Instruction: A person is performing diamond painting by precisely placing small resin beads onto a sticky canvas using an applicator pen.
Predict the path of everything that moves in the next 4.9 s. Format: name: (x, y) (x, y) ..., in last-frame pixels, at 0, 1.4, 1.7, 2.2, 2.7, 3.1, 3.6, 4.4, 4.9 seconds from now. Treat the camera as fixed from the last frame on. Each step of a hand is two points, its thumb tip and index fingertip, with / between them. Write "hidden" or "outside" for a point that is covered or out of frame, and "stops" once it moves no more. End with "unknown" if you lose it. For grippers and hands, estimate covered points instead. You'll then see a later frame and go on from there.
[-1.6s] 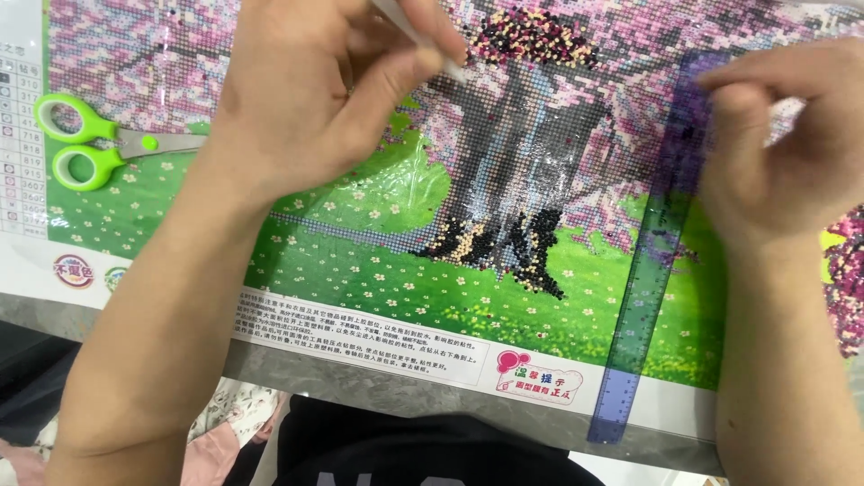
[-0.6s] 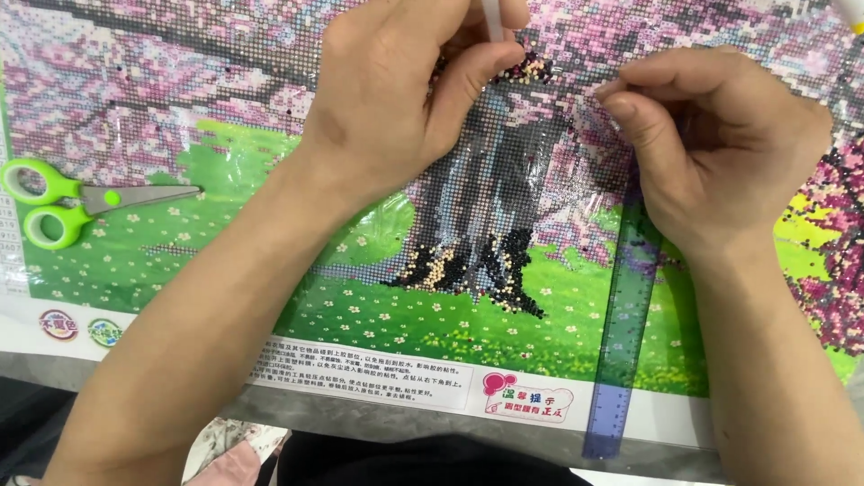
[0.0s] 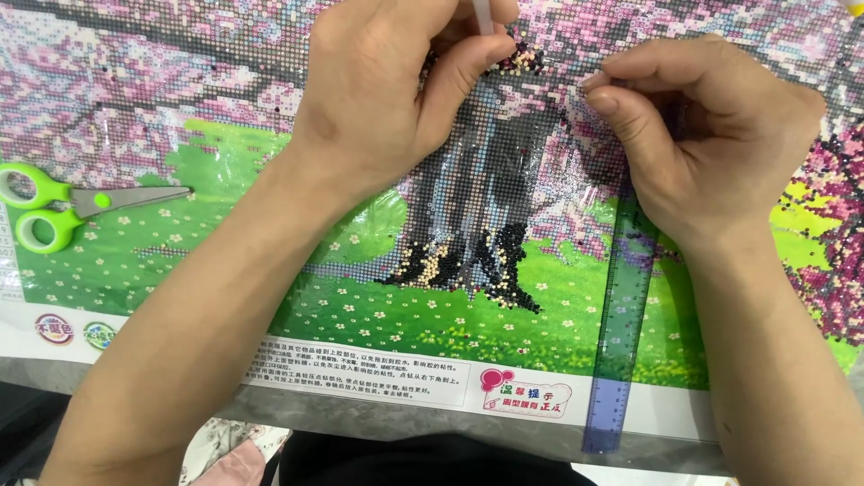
translucent white applicator pen: (482, 14) (453, 1) (468, 8) (475, 11) (473, 10) (455, 17) (446, 25) (489, 19) (494, 18)
left hand: (506, 26)/(501, 30) (501, 36)/(503, 19) (502, 40)/(514, 27) (502, 40)/(513, 28) (502, 38)/(508, 31) (474, 19)/(488, 26) (474, 47)/outside (505, 33)/(501, 39) (509, 38)/(512, 35)
right hand: (592, 80)/(615, 68) (587, 81)/(609, 71) (586, 81)/(606, 71) (586, 80)/(605, 74) (583, 80)/(602, 74) (582, 82)/(601, 76) (581, 82)/(600, 77) (570, 91)/(527, 115) (572, 89)/(527, 108)

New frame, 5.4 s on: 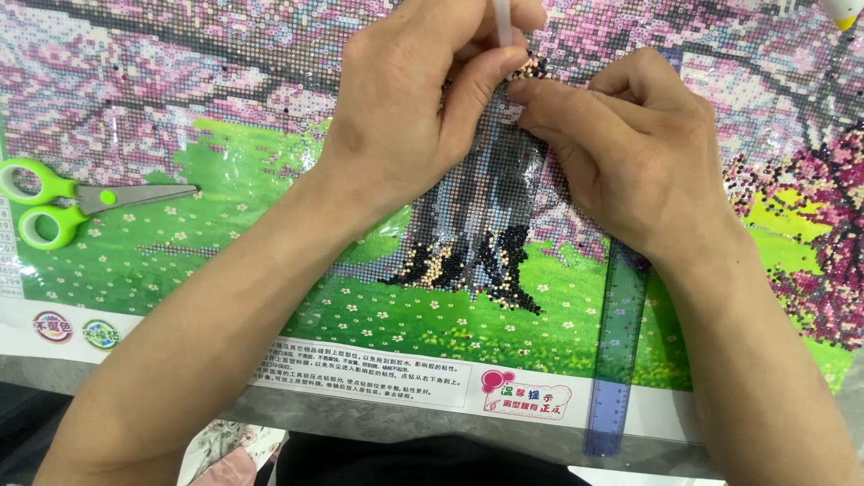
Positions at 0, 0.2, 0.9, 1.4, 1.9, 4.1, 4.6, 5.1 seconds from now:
translucent white applicator pen: (502, 19) (481, 13) outside (469, 1) (605, 1) (701, 111) (704, 113) (769, 138)
left hand: (510, 40)/(508, 56) (499, 25)/(495, 37) (513, 45)/(525, 27) (514, 59)/(527, 32) (570, 135)/(590, 106) unknown
right hand: (539, 101)/(524, 100) (579, 86)/(567, 99) (565, 102)/(560, 98) (578, 102)/(569, 88) (639, 116)/(633, 134) (690, 79)/(659, 85) (688, 72)/(663, 86) (761, 109)/(706, 125)

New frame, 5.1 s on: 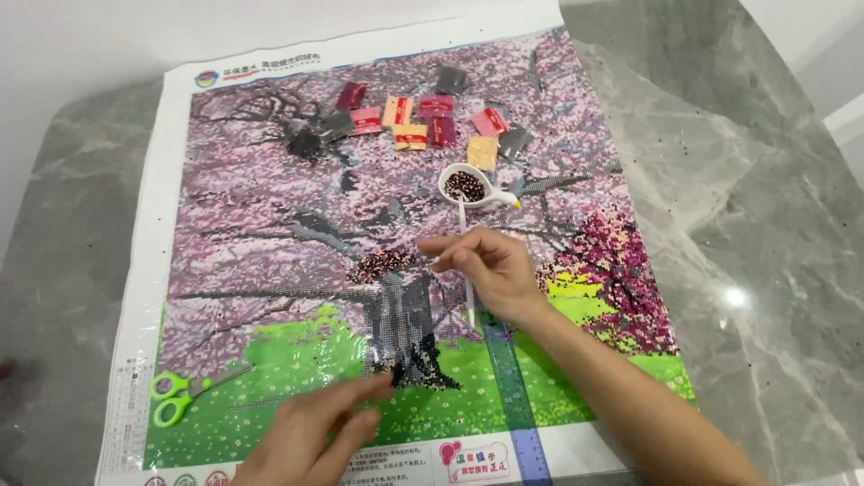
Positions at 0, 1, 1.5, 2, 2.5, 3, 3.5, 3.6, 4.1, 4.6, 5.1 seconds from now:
translucent white applicator pen: (467, 262) (337, 326) (379, 296) (341, 321) (299, 370) (319, 399) (239, 317) (262, 279) (291, 275) (293, 271) (304, 273)
left hand: (390, 394)/(403, 353) (422, 335)/(401, 323) (419, 332)/(413, 314) (424, 351)/(401, 333) (404, 369)/(390, 363) (423, 376)/(417, 377) (343, 300)/(339, 298) (336, 272)/(336, 269) stops
right hand: (454, 255)/(445, 265) (473, 355)/(467, 325) (486, 360)/(480, 337) (483, 381)/(484, 346) (480, 358)/(481, 348) (482, 376)/(487, 341) (467, 277)/(469, 255) (459, 262)/(461, 246) (449, 281)/(444, 279) (454, 281)/(451, 286) (454, 283)/(452, 286)

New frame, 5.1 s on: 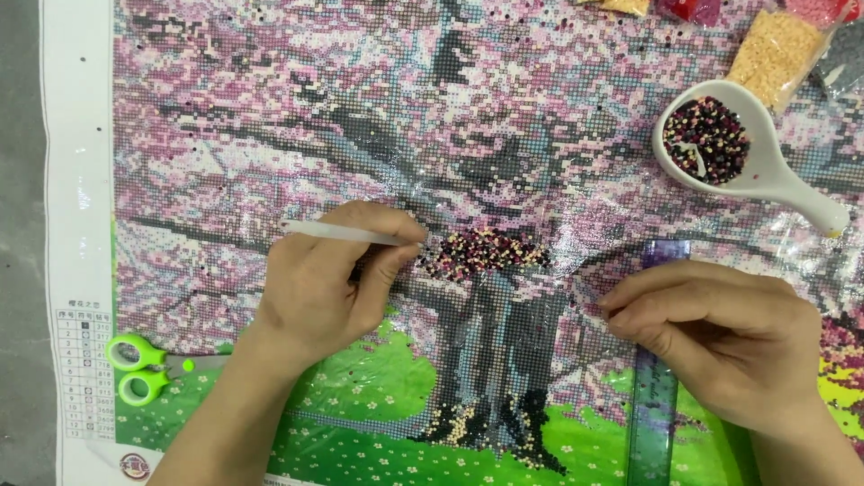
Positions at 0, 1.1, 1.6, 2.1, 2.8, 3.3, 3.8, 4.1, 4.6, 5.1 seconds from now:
translucent white applicator pen: (356, 235) (330, 215) (405, 343) outside outside outside outside outside outside outside
left hand: (409, 244)/(417, 233) (392, 273)/(379, 252) (491, 415)/(456, 365) outside outside outside outside outside outside outside
right hand: (627, 325)/(618, 326) (632, 321)/(625, 323) (584, 431)/(592, 398) outside outside outside outside outside outside outside

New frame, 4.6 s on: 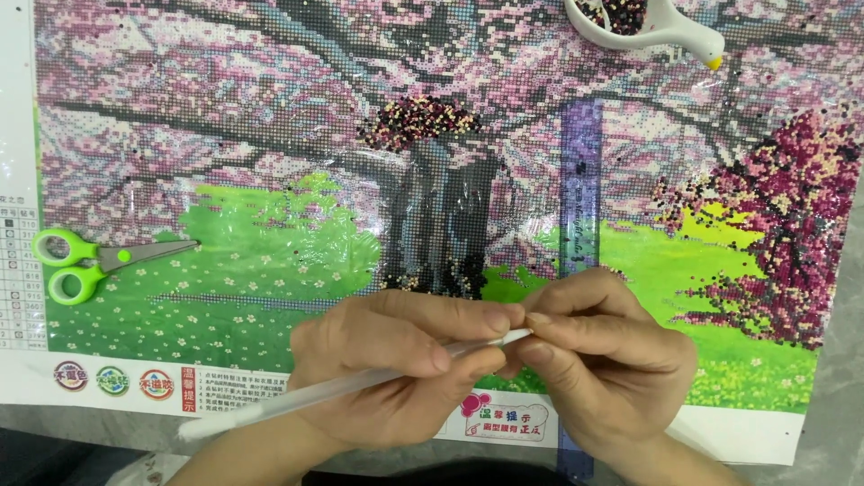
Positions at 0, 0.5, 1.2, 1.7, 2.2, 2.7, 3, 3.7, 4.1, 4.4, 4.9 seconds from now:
translucent white applicator pen: (355, 382) (358, 339) (324, 292) (323, 214) (335, 221) (322, 224) (315, 230) (376, 241) (385, 241) stops
left hand: (483, 364)/(445, 361) (485, 340)/(449, 326) (457, 318)/(417, 293) (422, 247)/(398, 231) (428, 254)/(414, 240) (418, 282)/(396, 256) (407, 292)/(385, 259) (440, 260)/(427, 243) (448, 257)/(432, 244) (449, 257)/(431, 243) (455, 258)/(438, 243)
right hand: (525, 347)/(532, 320) (521, 345)/(526, 313) (547, 340)/(583, 249) (556, 259)/(582, 203) (491, 282)/(497, 266) (497, 272)/(487, 260) (500, 270)/(487, 259) (508, 266)/(473, 264) (515, 263)/(491, 266) (517, 260)/(493, 270) (523, 262)/(497, 271)

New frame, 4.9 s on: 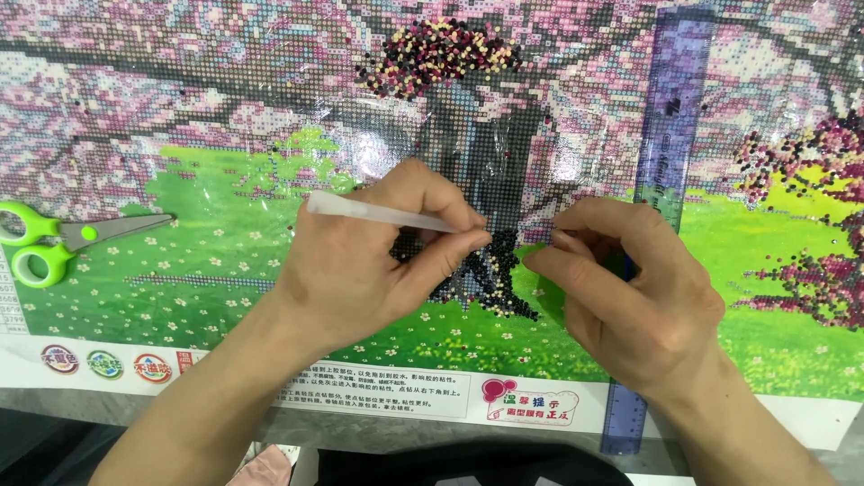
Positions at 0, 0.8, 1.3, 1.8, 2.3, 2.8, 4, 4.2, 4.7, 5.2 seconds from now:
translucent white applicator pen: (398, 217) (383, 199) (391, 204) (394, 188) (394, 187) (350, 161) (423, 273) (449, 273) (475, 289) (340, 158)
left hand: (483, 241)/(462, 223) (466, 227)/(447, 210) (468, 227)/(450, 212) (474, 229)/(449, 213) (473, 228)/(450, 214) (470, 217)/(446, 208) (525, 362)/(501, 319) (520, 370)/(504, 319) (528, 400)/(519, 345) (439, 232)/(411, 213)
right hand: (564, 243)/(531, 253) (547, 238)/(505, 244) (554, 225)/(494, 235) (563, 223)/(487, 230) (567, 224)/(485, 230) (560, 235)/(556, 229) (559, 386)/(593, 336) (559, 411)/(583, 352) (562, 421)/(570, 371) (572, 236)/(521, 258)

